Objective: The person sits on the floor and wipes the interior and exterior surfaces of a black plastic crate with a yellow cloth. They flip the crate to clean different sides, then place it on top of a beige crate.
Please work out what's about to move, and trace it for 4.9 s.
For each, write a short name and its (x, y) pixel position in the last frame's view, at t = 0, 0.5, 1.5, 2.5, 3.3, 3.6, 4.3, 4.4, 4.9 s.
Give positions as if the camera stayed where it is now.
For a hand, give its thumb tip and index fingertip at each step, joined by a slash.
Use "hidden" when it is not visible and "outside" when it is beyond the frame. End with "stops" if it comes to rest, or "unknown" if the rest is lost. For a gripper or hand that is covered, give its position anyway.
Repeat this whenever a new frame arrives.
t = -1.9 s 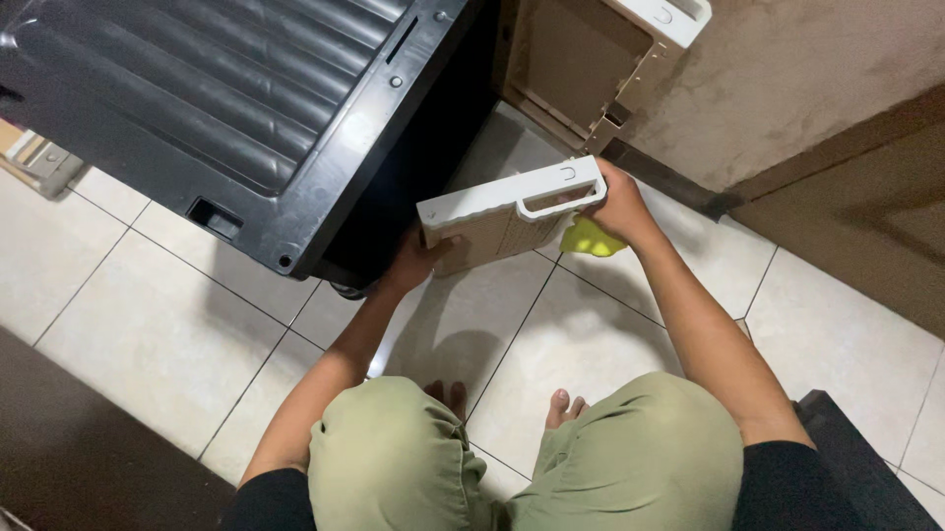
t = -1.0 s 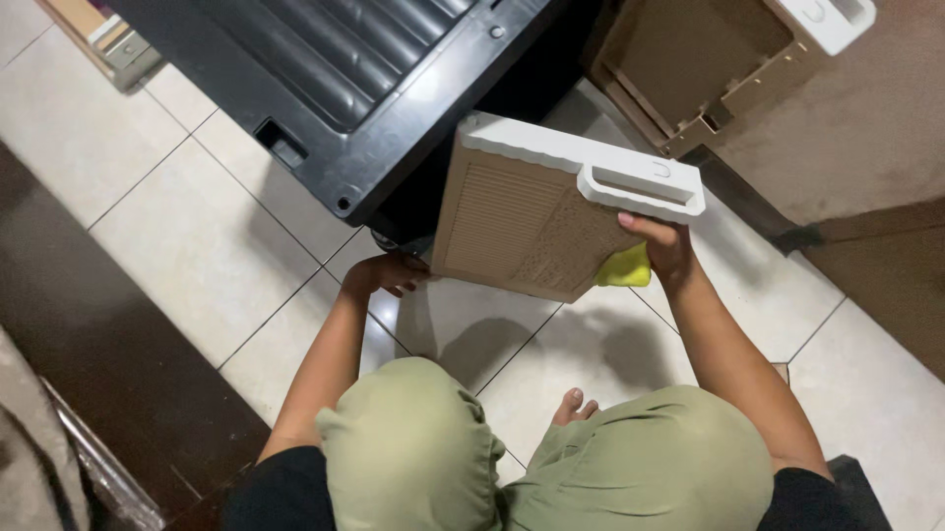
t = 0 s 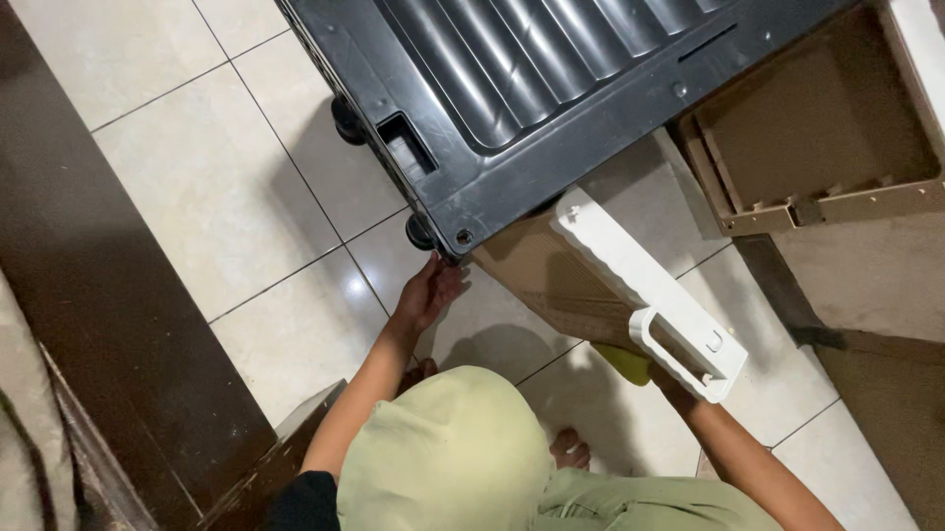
beige door panel with white handle: (605, 288) (586, 303) (560, 301) (555, 322) (500, 303) (485, 305) stops
yellow cloth: (625, 363) (637, 302) (611, 372) (669, 412) (659, 338) (660, 342) (651, 349) stops
left hand: (433, 250)/(456, 264) (423, 255)/(421, 251) (429, 263)/(431, 249) (487, 270)/(450, 190) (458, 276)/(384, 188) (405, 251)/(400, 219) (405, 250)/(406, 227) (404, 251)/(405, 226) (415, 234)/(404, 281)
right hand: (651, 324)/(661, 301) (626, 349)/(642, 317) (610, 347)/(619, 318) (610, 393)/(603, 334) (496, 331)/(485, 265) (497, 331)/(487, 267) (488, 334)/(482, 268) stops

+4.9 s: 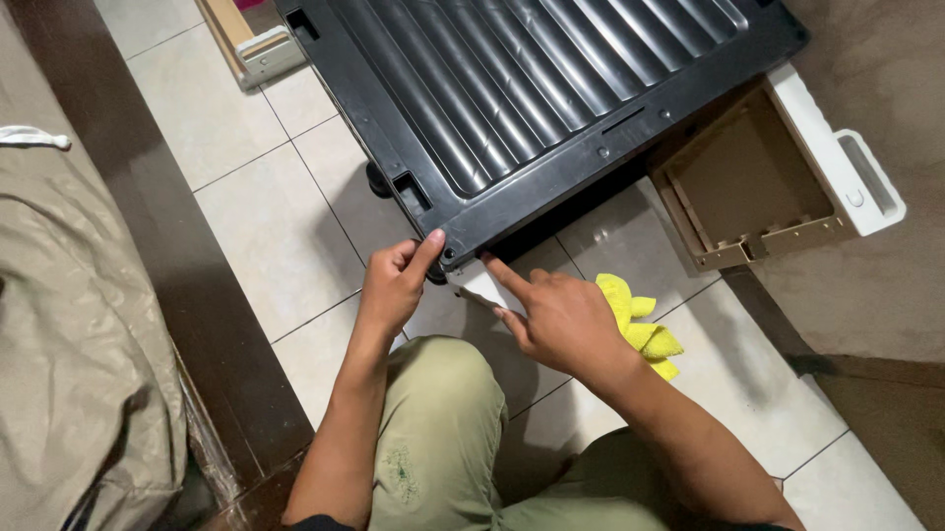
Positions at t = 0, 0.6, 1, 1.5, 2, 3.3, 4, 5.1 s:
beige door panel with white handle: (490, 289) (488, 294) (489, 298) (487, 286) (488, 274) (530, 230) (602, 216) (602, 216)
beige door panel with white handle: (765, 170) (765, 170) (765, 170) (765, 170) (765, 170) (765, 170) (756, 186) (694, 161)
yellow cloth: (636, 324) (630, 333) (623, 340) (622, 331) (622, 333) (577, 253) (777, 303) (583, 273)
black plastic crate: (532, 86) (532, 86) (532, 86) (532, 86) (532, 86) (524, 86) (527, 78) (641, 81)
left hand: (436, 235)/(428, 276) (431, 234)/(420, 275) (434, 226)/(414, 231) (447, 227)/(407, 204) (442, 228)/(407, 207) (413, 221)/(393, 173) (354, 190)/(343, 135) (644, 185)/(605, 100)
right hand: (497, 314)/(488, 257) (494, 308)/(493, 253) (489, 311)/(488, 253) (481, 307)/(510, 284) (483, 303)/(505, 274) (578, 212)/(587, 205) (812, 224)/(821, 238) (576, 232)/(562, 238)

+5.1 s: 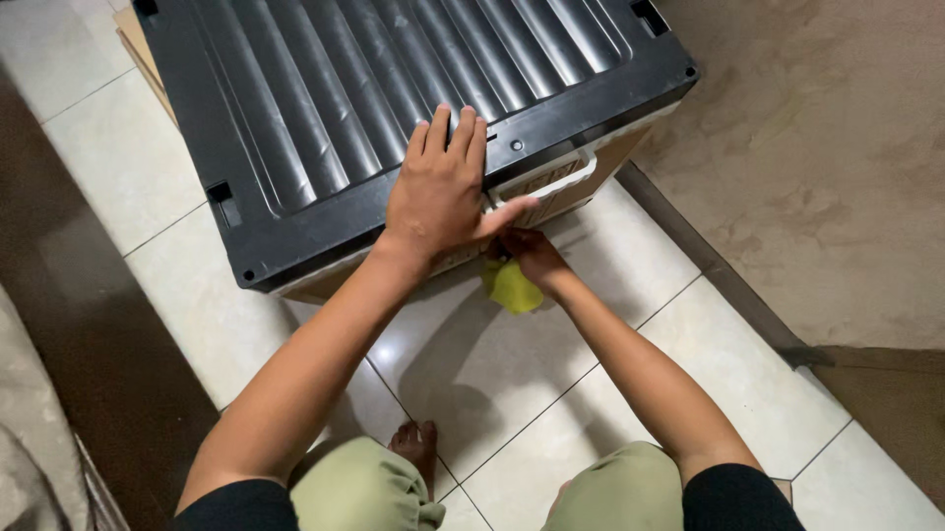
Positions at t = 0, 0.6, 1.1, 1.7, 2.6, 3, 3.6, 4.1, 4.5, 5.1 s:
beige door panel with white handle: (579, 174) (569, 174) (570, 177) (619, 226) (708, 210) (696, 222) (695, 225) (691, 218) (669, 222) (570, 175)
yellow cloth: (512, 286) (501, 264) (522, 252) (655, 314) (730, 322) (707, 327) (674, 327) (675, 324) (668, 328) (563, 279)
left hand: (527, 204)/(472, 115) (494, 224)/(483, 108) (501, 203)/(484, 112) (498, 183)/(486, 114) (764, 229)/(784, 168) (750, 225)/(772, 175) (750, 213)/(767, 168) (750, 211)/(766, 164) (729, 214)/(729, 187) (536, 173)/(567, 97)
right hand: (502, 243)/(489, 250) (494, 229)/(499, 226) (514, 214)/(527, 203) (621, 258)/(651, 256) (717, 288)/(724, 250) (691, 293)/(698, 253) (688, 270)/(669, 252) (681, 268)/(663, 270) (647, 295)/(647, 276) (509, 268)/(512, 252)

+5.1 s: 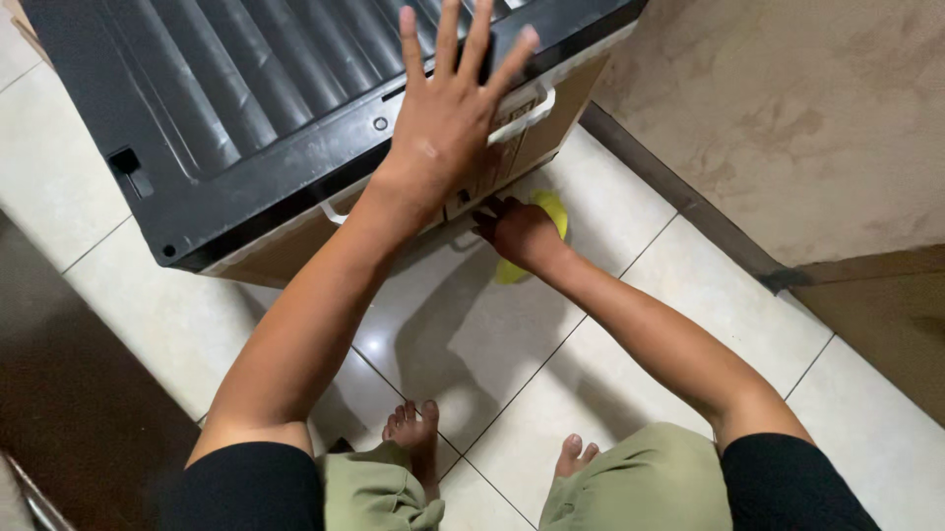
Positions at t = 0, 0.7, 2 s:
yellow cloth: (534, 236) (464, 246) (533, 224)
left hand: (495, 119)/(518, 29) (452, 143)/(491, 30) (480, 117)/(484, 47)
right hand: (479, 229)/(481, 214) (457, 189)/(454, 194) (559, 135)/(526, 160)

